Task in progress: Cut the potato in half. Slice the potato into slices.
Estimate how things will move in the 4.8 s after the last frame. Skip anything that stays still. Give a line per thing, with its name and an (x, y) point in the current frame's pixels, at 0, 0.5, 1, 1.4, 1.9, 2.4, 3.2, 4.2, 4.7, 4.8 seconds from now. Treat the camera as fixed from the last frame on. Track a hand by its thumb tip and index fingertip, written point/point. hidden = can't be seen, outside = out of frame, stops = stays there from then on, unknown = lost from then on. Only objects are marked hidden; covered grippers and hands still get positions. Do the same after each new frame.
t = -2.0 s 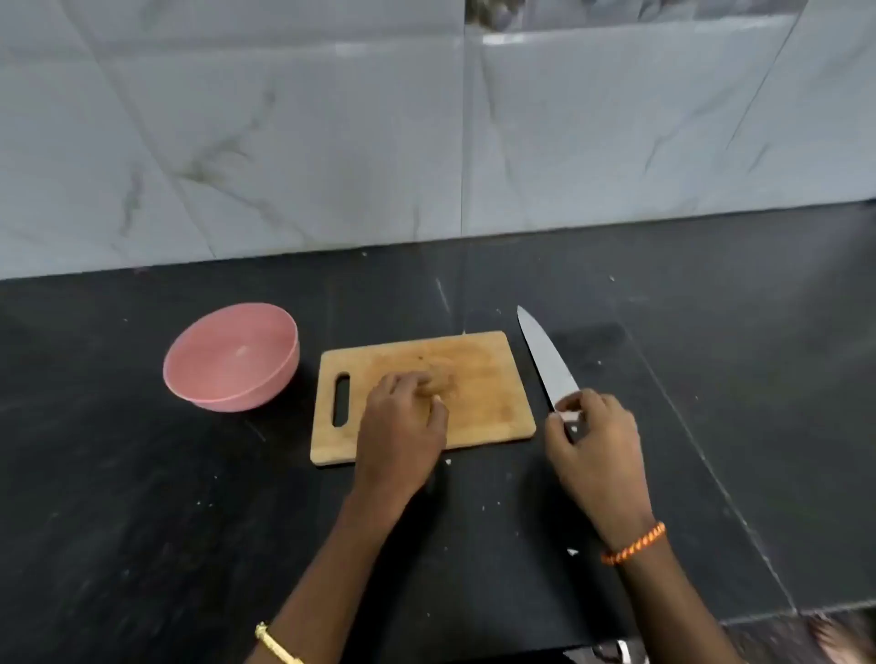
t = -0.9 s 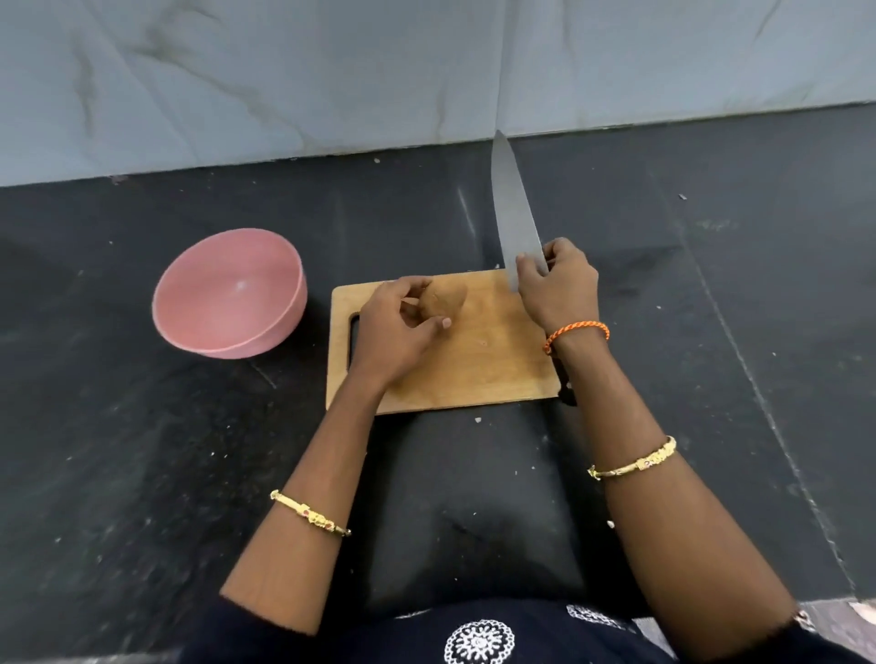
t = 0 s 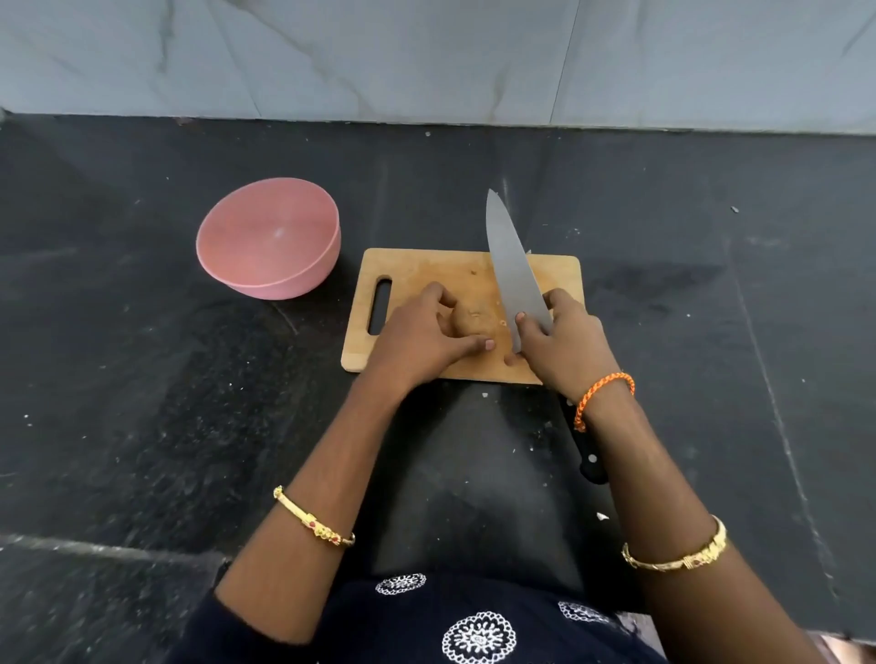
large chef's knife with black handle: (524, 308) (519, 316) (510, 310) (503, 303) (496, 290) (502, 315) (518, 381) (551, 291) (580, 282) (584, 276)
potato: (472, 320) (476, 304) (478, 304) (476, 303) (476, 303) (477, 302) (471, 299) (502, 314) (505, 295) (509, 301)
potato half: hidden hidden hidden hidden hidden hidden (454, 296) (431, 300) (420, 302) (420, 302)
left hand: (494, 337)/(460, 296) (503, 337)/(476, 268) (500, 335)/(472, 269) (498, 332)/(470, 271) (489, 325)/(467, 274) (489, 324)/(470, 275) (466, 321)/(458, 271) (503, 324)/(479, 257) (544, 312)/(524, 264) (540, 315)/(523, 270)
right hand: (525, 308)/(527, 312) (518, 318)/(521, 320) (508, 332)/(517, 330) (504, 339)/(511, 325) (488, 324)/(501, 305) (501, 369)/(510, 344) (521, 410)/(533, 403) (538, 307)/(543, 302) (556, 293)/(564, 291) (558, 289)/(567, 287)

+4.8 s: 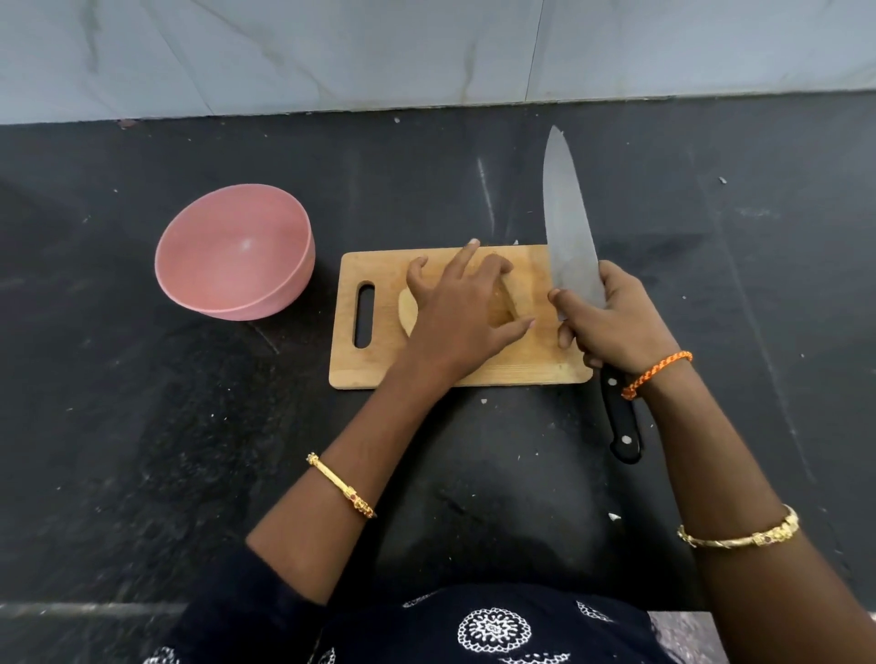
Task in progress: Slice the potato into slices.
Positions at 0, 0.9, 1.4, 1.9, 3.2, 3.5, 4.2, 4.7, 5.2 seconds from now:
large chef's knife with black handle: (578, 270) (543, 313) (531, 308) (556, 373) (530, 311) (537, 349) (562, 336) (530, 321) (547, 372)
left hand: (535, 313)/(513, 266) (516, 315)/(508, 276) (514, 309)/(505, 276) (511, 310)/(502, 276) (514, 312)/(500, 283) (512, 311)/(500, 280) (514, 311)/(495, 282) (507, 311)/(496, 281) (507, 313)/(495, 280)
right hand: (551, 285)/(561, 282) (546, 323)/(548, 346) (535, 340)/(541, 331) (561, 397)/(572, 397) (541, 347)/(543, 337) (551, 393)/(549, 369) (568, 358)/(582, 368) (540, 365)/(537, 337) (563, 420)/(560, 394)

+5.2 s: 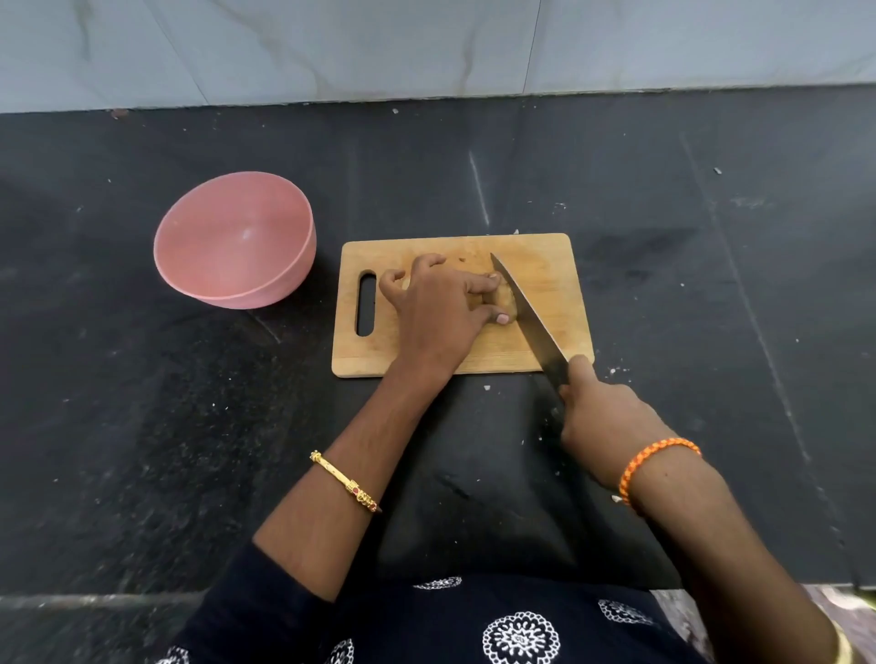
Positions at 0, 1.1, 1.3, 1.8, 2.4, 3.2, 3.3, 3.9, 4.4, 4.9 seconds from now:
large chef's knife with black handle: (550, 357) (541, 318) (539, 314) (534, 304) (538, 297) (539, 341) (555, 372) (539, 324) (524, 299) (546, 360)
right hand: (566, 405)/(563, 379) (550, 330)/(557, 342) (549, 327)/(555, 339) (541, 322)/(550, 327) (546, 313)/(555, 324) (555, 387)/(557, 367) (566, 404)/(576, 399) (549, 340)/(560, 350) (546, 337)/(539, 315) (558, 399)/(568, 388)

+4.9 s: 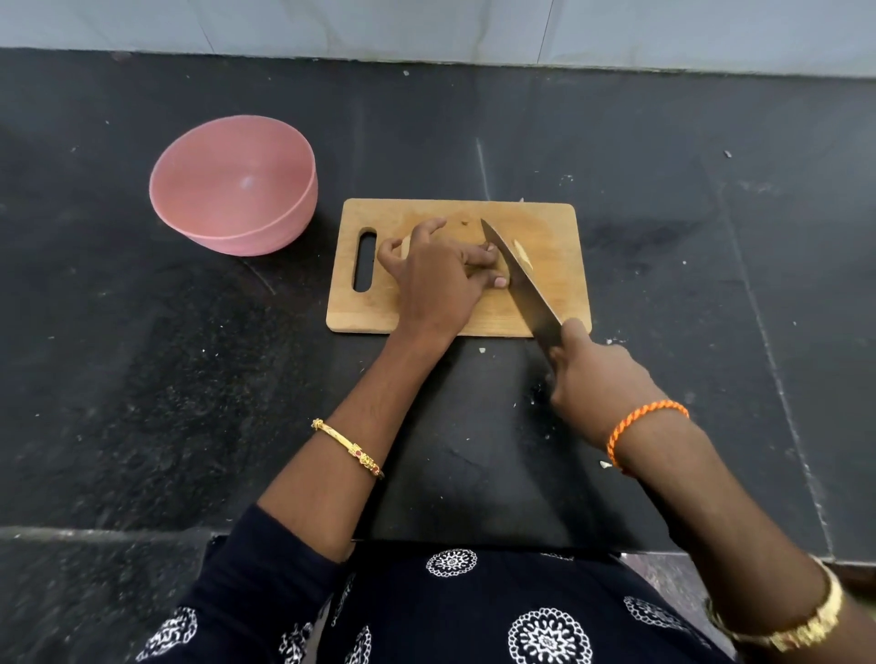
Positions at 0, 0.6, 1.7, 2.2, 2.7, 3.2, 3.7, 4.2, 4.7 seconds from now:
large chef's knife with black handle: (543, 323) (555, 290) (521, 287) (547, 346) (524, 289) (502, 277) (542, 348) (550, 322) (557, 275)
potato: (502, 264) (496, 266) (487, 268) (490, 266) (487, 271) (499, 264) (503, 266) (484, 261) (507, 264)
left hand: (501, 259)/(495, 241) (518, 276)/(499, 240) (495, 269)/(478, 240) (497, 270)/(478, 243) (494, 271)/(480, 252) (482, 270)/(487, 254) (484, 270)/(484, 254) (474, 236)/(472, 218) (515, 211)/(523, 209)
right hand: (552, 363)/(564, 351) (562, 310)/(573, 329) (526, 311)/(529, 300) (556, 374)/(568, 371) (534, 309)/(533, 318) (528, 321)/(520, 296) (555, 386)/(558, 366) (551, 337)/(561, 355) (558, 291)/(551, 306)

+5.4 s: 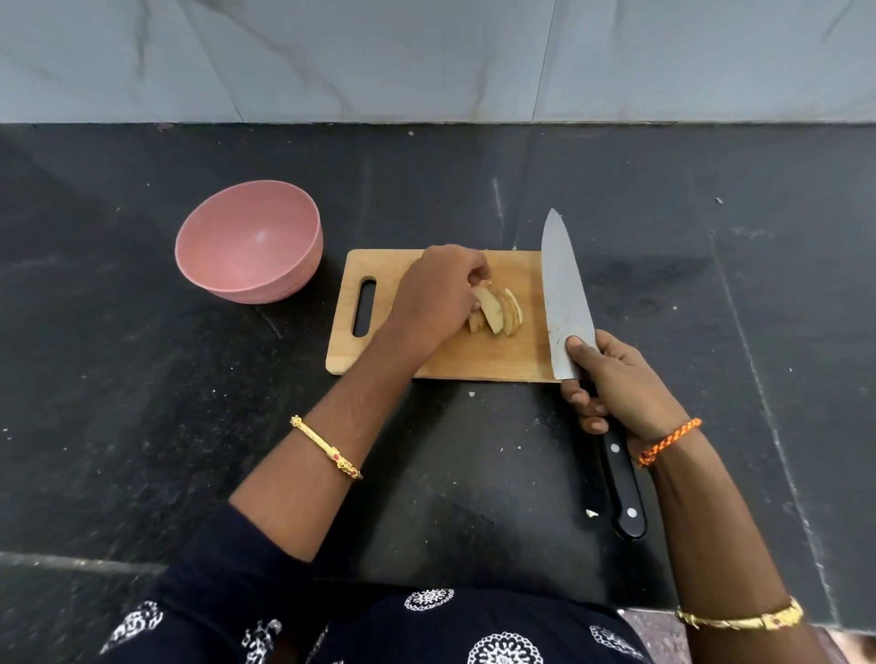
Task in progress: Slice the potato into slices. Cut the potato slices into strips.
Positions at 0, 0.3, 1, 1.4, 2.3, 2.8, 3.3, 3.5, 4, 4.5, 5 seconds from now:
large chef's knife with black handle: (569, 326) (578, 336) (573, 327) (566, 324) (574, 324) (566, 337) (578, 329) (573, 328) (552, 335) (550, 341) (551, 330)
potato: (494, 309) (498, 313) (513, 306) (523, 301) (520, 308) (523, 314) (526, 304) (526, 306) (523, 306) stops
left hand: (478, 292)/(490, 265) (478, 291)/(509, 283) (513, 302)/(521, 277) (508, 293)/(514, 278) (523, 308)/(528, 275) (518, 308)/(526, 288) (520, 301)/(524, 264) (522, 301)/(525, 276) (513, 295)/(520, 284) (512, 291)/(519, 276) (512, 296)/(510, 276)
right hand: (568, 336)/(561, 352) (574, 345)/(566, 357) (570, 336)/(561, 350) (570, 340)/(572, 368) (573, 338)/(587, 365) (575, 354)/(580, 385) (583, 341)/(587, 373) (581, 342)/(586, 374) (557, 360)/(561, 374) (550, 383)/(561, 363) (559, 354)/(563, 364)

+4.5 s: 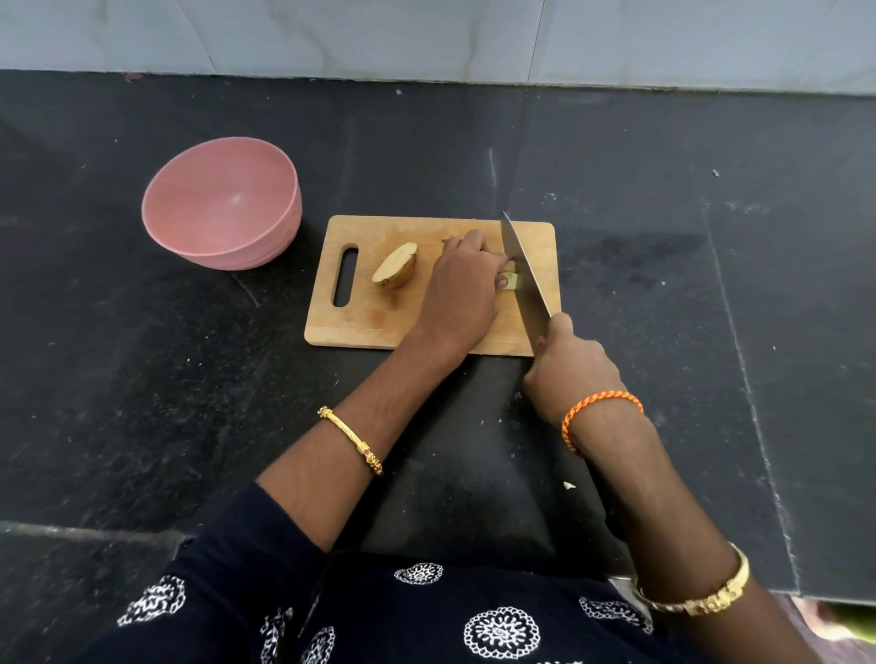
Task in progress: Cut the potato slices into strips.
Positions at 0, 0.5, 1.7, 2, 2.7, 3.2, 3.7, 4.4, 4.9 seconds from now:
large chef's knife with black handle: (535, 315) (536, 303) (548, 347) (527, 306) (520, 295) (513, 286) (513, 302) (517, 312) (504, 288)
potato: (509, 279) (504, 279) (498, 276) (496, 278) (496, 281) (492, 280) (493, 283) (486, 282) (484, 281)
left hand: (499, 263)/(507, 247) (498, 268)/(497, 247) (487, 260)/(497, 251) (479, 266)/(495, 250) (480, 268)/(492, 254) (483, 273)/(488, 255) (485, 271)/(489, 257) (485, 274)/(485, 261) (480, 272)/(481, 262)
right hand: (533, 357)/(545, 338) (543, 327)/(547, 338) (552, 372)/(560, 385) (531, 328)/(542, 333) (524, 322)/(531, 332) (517, 313)/(523, 325) (517, 331)/(521, 333) (525, 336)/(531, 344) (508, 312)/(513, 320)

